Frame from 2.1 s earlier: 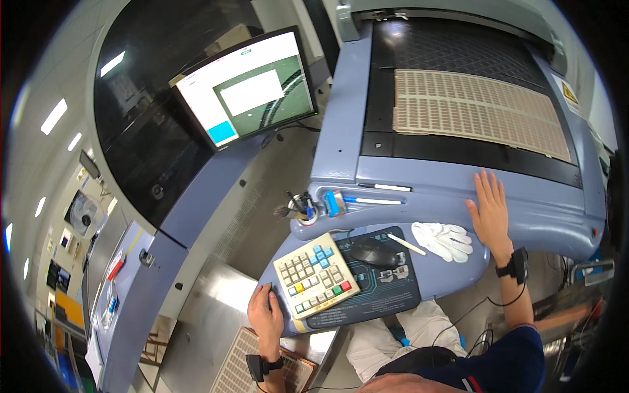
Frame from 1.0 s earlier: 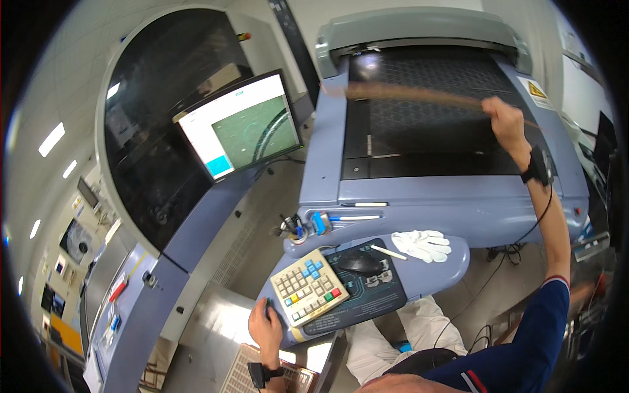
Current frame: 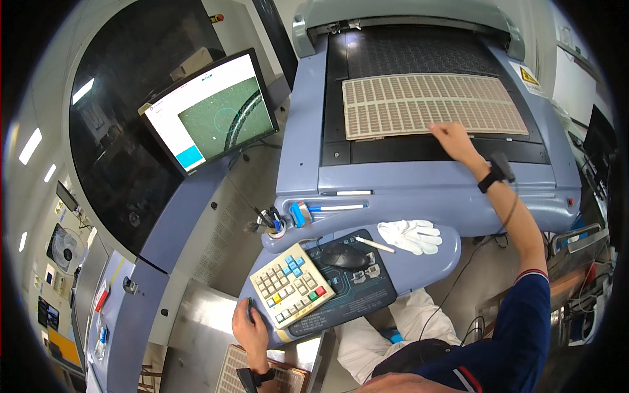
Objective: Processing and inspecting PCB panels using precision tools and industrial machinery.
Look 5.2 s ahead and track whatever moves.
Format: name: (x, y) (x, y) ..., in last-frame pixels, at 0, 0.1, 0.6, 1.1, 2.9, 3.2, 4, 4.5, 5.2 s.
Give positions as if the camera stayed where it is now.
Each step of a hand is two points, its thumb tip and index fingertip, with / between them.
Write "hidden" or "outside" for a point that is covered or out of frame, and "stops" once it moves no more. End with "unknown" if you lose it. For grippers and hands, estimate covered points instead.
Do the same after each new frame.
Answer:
copper PCB panel: (434, 102) (432, 103) (441, 102) (438, 116) stops
white-handled precision knife: (375, 245) (375, 245) (375, 245) (375, 245) (375, 245) (375, 245) (382, 235) (392, 237) hidden
right hand: (431, 131)/(434, 132) (424, 139)/(422, 126) (426, 142)/(430, 123) (435, 199)/(437, 172) (438, 207)/(435, 196) (383, 259)/(383, 250) (381, 237)/(384, 231) (384, 248)/(383, 247) (534, 129)/(537, 135)

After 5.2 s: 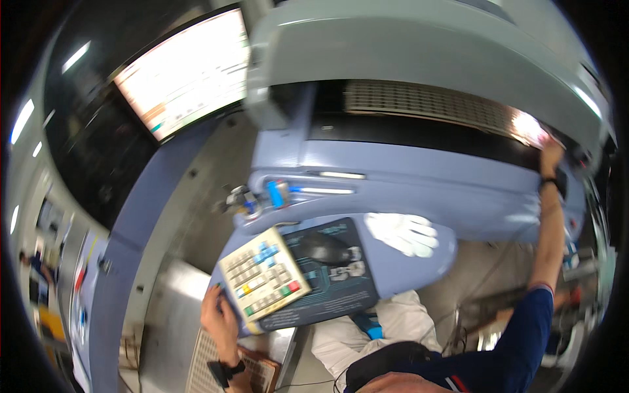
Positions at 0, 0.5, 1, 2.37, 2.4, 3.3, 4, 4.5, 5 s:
right hand: (544, 134)/(546, 141) (542, 129)/(544, 130) (537, 136)/(541, 137) (542, 130)/(542, 126) (542, 131)/(542, 125) (543, 133)/(545, 128) (542, 130)/(544, 128) (552, 127)/(554, 124) (454, 126)/(450, 104)

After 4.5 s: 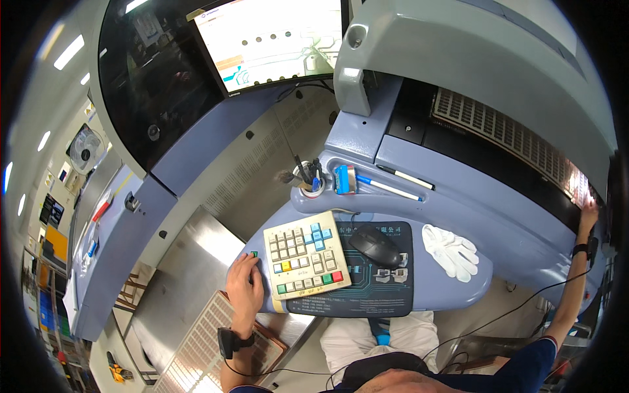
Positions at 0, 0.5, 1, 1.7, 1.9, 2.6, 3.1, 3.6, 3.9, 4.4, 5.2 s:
white-handled precision knife: hidden (513, 178) (508, 184) (481, 236) (480, 236) (455, 223) (417, 247) (480, 148) (487, 84) (478, 77) (480, 78)
left hand: (254, 269)/(255, 261) (251, 269)/(253, 261) (270, 274)/(271, 260) (249, 261)/(247, 253) (250, 261)/(250, 253) (249, 265)/(250, 261) (249, 265)/(250, 261) (252, 265)/(253, 260) (245, 270)/(246, 265) (250, 270)/(251, 266) unknown
right hand: (587, 197)/(588, 195) (513, 168)/(514, 148) (505, 175)/(508, 157) (481, 224)/(487, 204) (480, 223)/(487, 204) (459, 232)/(461, 214) (411, 240)/(406, 223) (458, 142)/(451, 148) (471, 78)/(469, 83) stops

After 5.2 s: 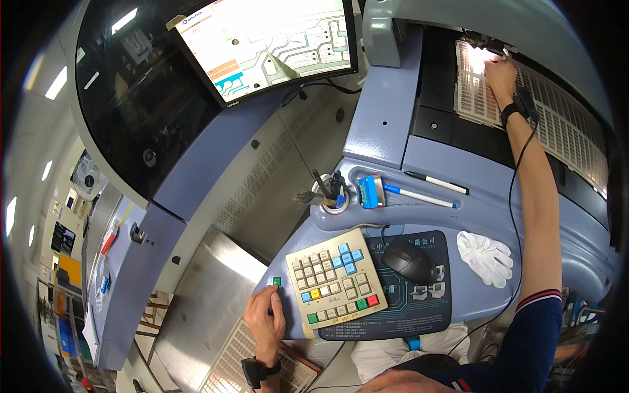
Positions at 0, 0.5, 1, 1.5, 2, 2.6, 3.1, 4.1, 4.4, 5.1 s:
white-handled precision knife: (501, 55) (498, 55) (500, 55) (500, 55) (499, 55) (496, 57) (486, 172) (483, 273) (469, 274) (439, 283)
right hand: (491, 58)/(495, 65) (485, 58)/(491, 62) (489, 61)/(492, 62) (486, 58)/(491, 59) (489, 61)/(491, 67) (489, 60)/(489, 59) (474, 161)/(460, 126) (472, 264)/(457, 259) (461, 274)/(456, 254) (568, 152)/(554, 142)

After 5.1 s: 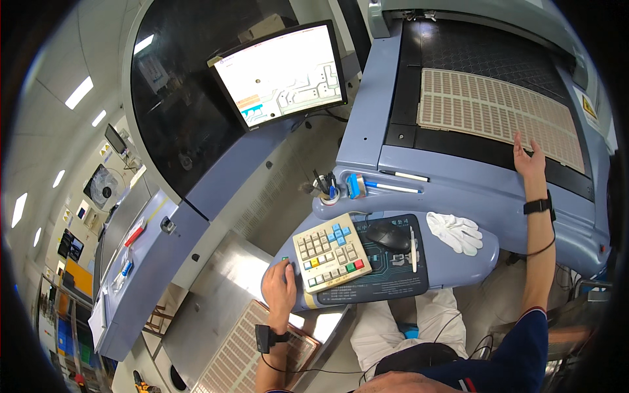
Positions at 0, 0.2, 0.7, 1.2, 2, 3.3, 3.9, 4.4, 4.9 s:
copper PCB panel: (505, 109) (506, 108) (537, 242) (547, 358) (549, 343) hidden hidden hidden hidden
copper PCB panel: (252, 358) (252, 358) (252, 358) hidden hidden outside (278, 282) (527, 135) (507, 103)
left hand: (289, 268)/(286, 263) (286, 271)/(280, 267) (391, 274)/(384, 229) (537, 329)/(533, 330) (455, 313)/(458, 310) outside outside/(248, 360) (289, 255)/(269, 236) (276, 252)/(268, 241)
right hand: (528, 139)/(515, 134) (526, 134)/(516, 135) (551, 298)/(554, 285) (536, 378)/(527, 374) (539, 342)/(541, 340) (397, 353)/(386, 351) (412, 312)/(406, 294) (589, 214)/(583, 210) (550, 139)/(550, 126)

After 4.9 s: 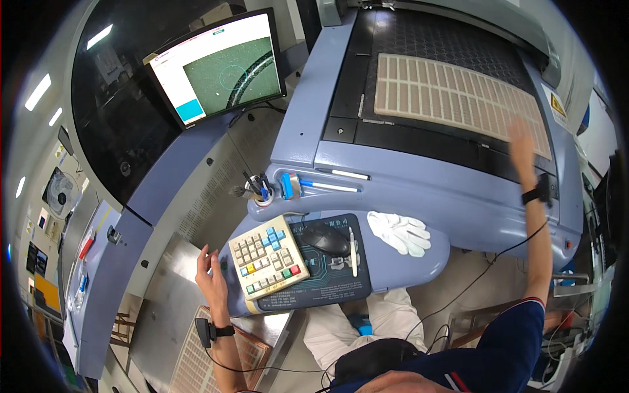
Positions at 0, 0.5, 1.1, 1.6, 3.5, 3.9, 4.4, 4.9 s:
copper PCB panel: (464, 95) (452, 102) (456, 105) stops
white-handled precision knife: (353, 253) (353, 253) (353, 253) (353, 253) (353, 253) (363, 220) (393, 68) (385, 63)
left hand: (214, 257)/(206, 245) (217, 266)/(217, 264) (227, 271)/(225, 268) (227, 275)/(225, 270) stops
right hand: (510, 134)/(511, 121) (444, 146)/(456, 130) (449, 193)/(458, 172) (455, 194)/(459, 178) (371, 256)/(375, 249) (369, 222)/(373, 218) (379, 69)/(380, 77) (380, 68)/(384, 66)

